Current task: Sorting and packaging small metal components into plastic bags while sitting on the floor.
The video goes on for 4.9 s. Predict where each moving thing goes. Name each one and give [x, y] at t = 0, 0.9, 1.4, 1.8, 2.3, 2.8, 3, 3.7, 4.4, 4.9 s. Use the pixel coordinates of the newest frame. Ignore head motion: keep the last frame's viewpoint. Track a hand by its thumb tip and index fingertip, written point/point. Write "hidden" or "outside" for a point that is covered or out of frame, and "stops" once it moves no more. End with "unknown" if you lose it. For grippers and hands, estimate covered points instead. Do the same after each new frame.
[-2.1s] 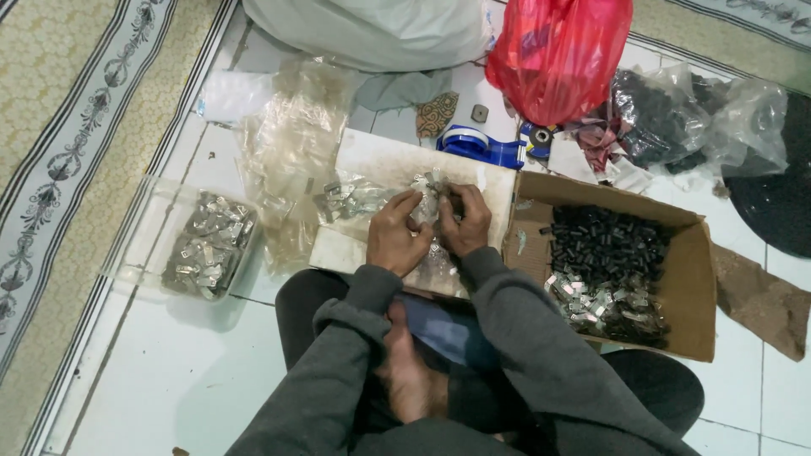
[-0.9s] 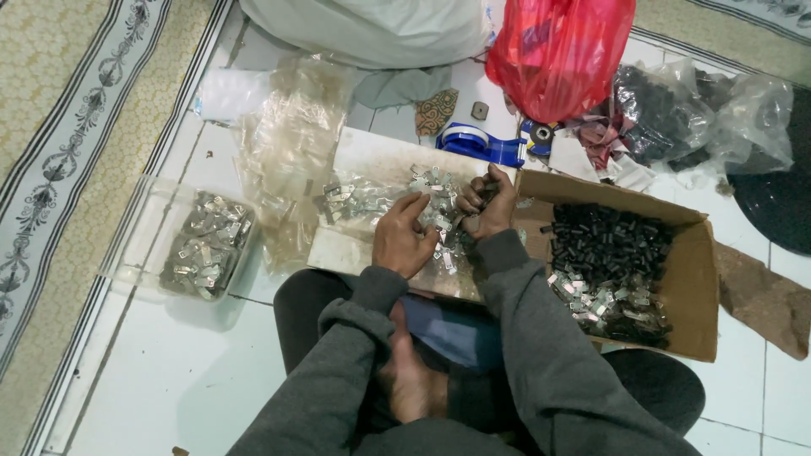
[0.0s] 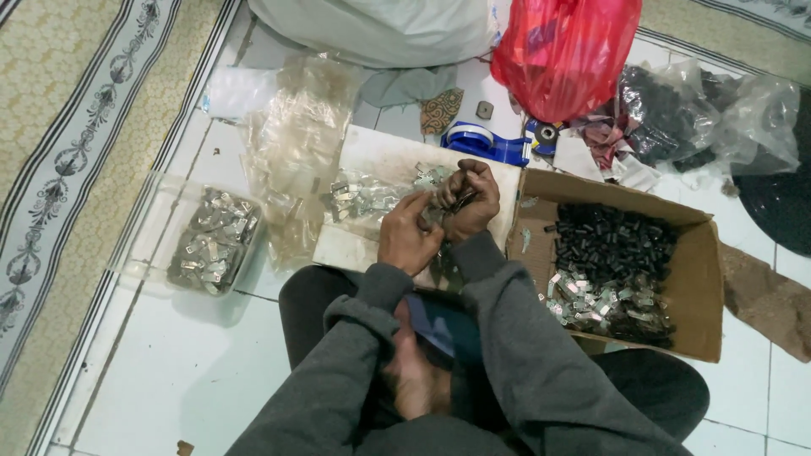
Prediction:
bunch of small silver metal clips: [463, 194] [437, 206] [435, 197] [430, 221] [439, 217] [429, 212] [434, 211] [461, 207] [483, 186] [493, 180]
left hand: [432, 227]/[430, 194] [429, 226]/[430, 193] [423, 224]/[427, 189] [398, 216]/[398, 183] [399, 218]/[399, 186] [404, 220]/[404, 189] [414, 225]/[419, 192] [424, 234]/[431, 200] stops
right hand: [472, 176]/[466, 162] [479, 196]/[460, 181] [484, 189]/[460, 146] [413, 213]/[420, 168] [430, 251]/[463, 193] [415, 228]/[417, 184] [428, 214]/[425, 203] [467, 167]/[468, 189] [499, 158]/[489, 181] [512, 152]/[504, 175]

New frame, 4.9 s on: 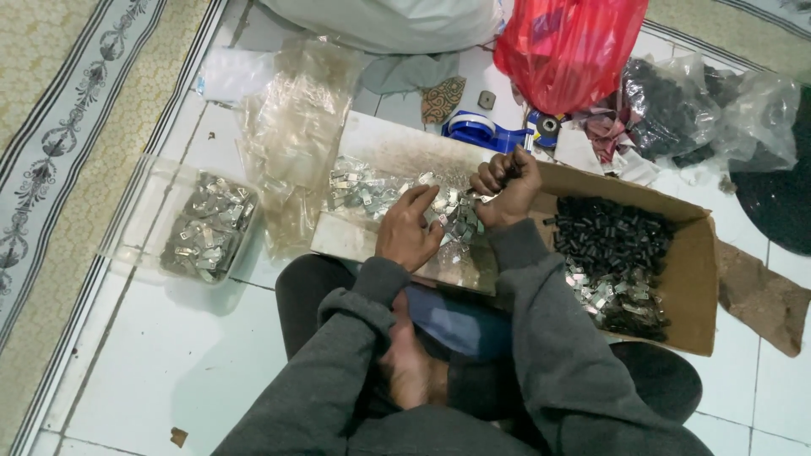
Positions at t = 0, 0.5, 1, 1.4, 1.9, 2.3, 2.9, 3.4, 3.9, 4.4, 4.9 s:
clear plastic bag of metal clips: [367, 193] [370, 194] [367, 193] [369, 196] [366, 193] [362, 181] [349, 179] [363, 204] [373, 206] stops
bunch of small silver metal clips: [503, 174] [453, 196] [435, 205] [435, 206] [433, 221] [433, 221] [433, 221] [433, 221] [454, 223] [460, 217] [479, 194]
left hand: [434, 226]/[437, 189] [434, 226]/[430, 185] [434, 224]/[429, 184] [439, 226]/[432, 187] [425, 218]/[424, 180] [362, 158]/[366, 128] [345, 156]/[354, 111] [402, 174]/[414, 127] [452, 215]/[466, 171] [451, 213]/[462, 180] [447, 211]/[460, 181]
right hand: [523, 145]/[514, 169] [469, 185]/[462, 180] [463, 187]/[455, 166] [473, 192]/[465, 167] [439, 207]/[445, 189] [400, 162]/[401, 158] [403, 144]/[395, 140] [464, 178]/[473, 167] [419, 213]/[459, 184] [449, 205]/[456, 193] [497, 162]/[485, 176]

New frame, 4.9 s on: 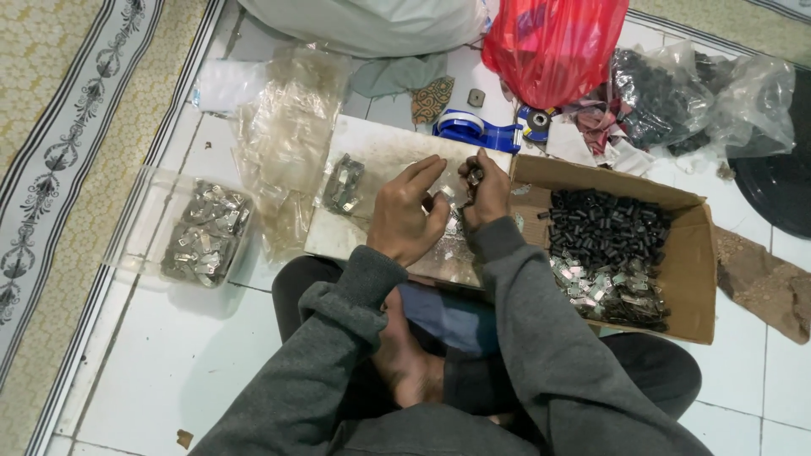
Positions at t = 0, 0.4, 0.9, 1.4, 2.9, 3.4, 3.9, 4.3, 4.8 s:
bunch of small silver metal clips: [470, 181] [498, 176] [469, 179] [465, 178] [446, 193] [444, 237] [438, 205] [431, 200] [454, 203]
left hand: [433, 193]/[445, 163] [435, 199]/[445, 163] [438, 201]/[441, 160] [439, 203]/[440, 161] [443, 205]/[441, 162] [437, 198]/[436, 157] [402, 172]/[407, 133] [398, 175]/[404, 137] [426, 187]/[434, 148]
right hand: [486, 149]/[475, 164] [518, 142]/[507, 160] [479, 140]/[483, 163] [484, 152]/[475, 159] [488, 186]/[463, 170] [499, 180]/[439, 101] [410, 232]/[467, 172] [418, 198]/[419, 170] [448, 181]/[447, 184]

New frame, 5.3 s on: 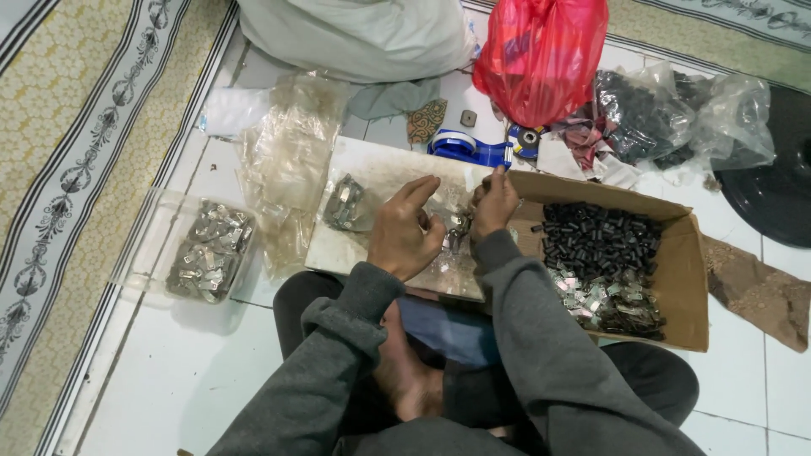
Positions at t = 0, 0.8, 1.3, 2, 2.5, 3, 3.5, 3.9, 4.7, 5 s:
clear plastic bag of metal clips: [356, 206] [355, 211] [355, 212] [346, 212] [333, 208] [337, 206] [359, 210] [361, 207] [355, 206] [353, 208]
bunch of small silver metal clips: [480, 198] [469, 194] [449, 209] [439, 236] [418, 217] [429, 220] [437, 227] [438, 220] [462, 196] [497, 188]
left hand: [429, 220]/[437, 183] [430, 226]/[431, 183] [436, 227]/[433, 184] [409, 203]/[404, 161] [388, 197]/[381, 150] [400, 207]/[399, 160] [426, 225]/[433, 182] stops
right hand: [505, 168]/[490, 184] [493, 167]/[466, 187] [474, 181]/[456, 181] [494, 188]/[481, 165] [393, 235]/[418, 213] [419, 211]/[420, 200] [423, 237]/[432, 196] [408, 219]/[427, 215] [481, 163]/[469, 191] [522, 152]/[512, 180]

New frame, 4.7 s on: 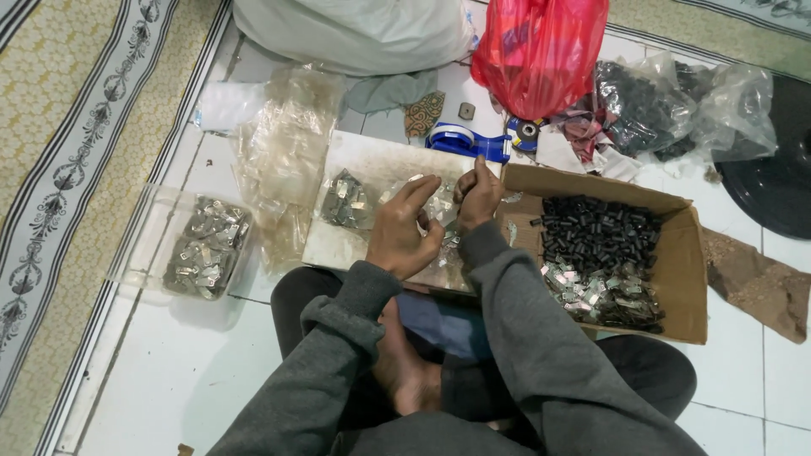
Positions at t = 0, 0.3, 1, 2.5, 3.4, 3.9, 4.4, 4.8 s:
bunch of small silver metal clips: [465, 191] [501, 183] [467, 198] [445, 216] [428, 217] [436, 217] [449, 207] [456, 192]
left hand: [427, 222]/[438, 182] [428, 224]/[438, 183] [434, 226]/[434, 182] [433, 228]/[434, 185] [396, 214]/[396, 170] [408, 219]/[413, 175] [412, 224]/[420, 183] [414, 224]/[422, 184]
right hand: [485, 157]/[472, 186] [527, 145]/[517, 174] [494, 153]/[479, 185] [515, 181]/[464, 195] [410, 220]/[419, 172] [417, 213]/[425, 210] [455, 180]/[451, 199] [471, 168]/[465, 186]

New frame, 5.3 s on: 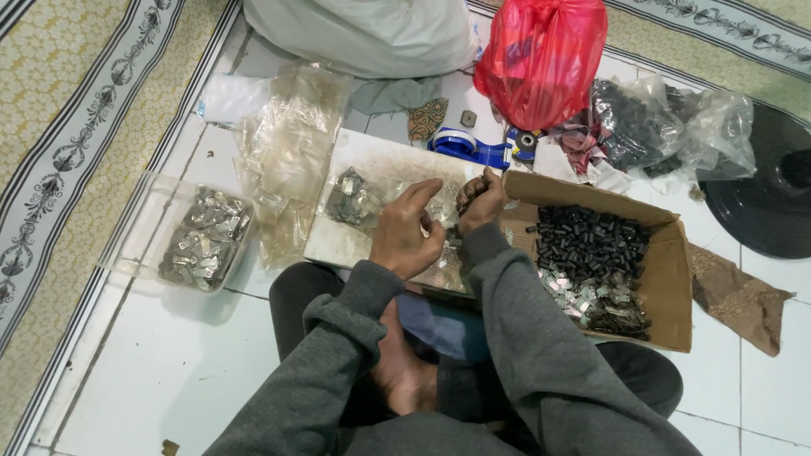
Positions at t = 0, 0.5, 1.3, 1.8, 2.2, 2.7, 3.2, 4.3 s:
bunch of small silver metal clips: [473, 194] [503, 189] [478, 195] [471, 206] [458, 217] [455, 227] [466, 255] [466, 255]
left hand: [429, 223]/[440, 184] [432, 226]/[444, 184] [438, 223]/[440, 182] [444, 222]/[442, 187] [445, 225]/[443, 189] [445, 223]/[440, 186] [443, 224]/[436, 189] [430, 217]/[433, 183]
right hand: [490, 169]/[485, 187] [526, 157]/[519, 177] [498, 165]/[487, 183] [475, 173]/[480, 185] [484, 184]/[477, 191] [497, 194]/[468, 194] [504, 186]/[449, 160] [522, 164]/[487, 175]

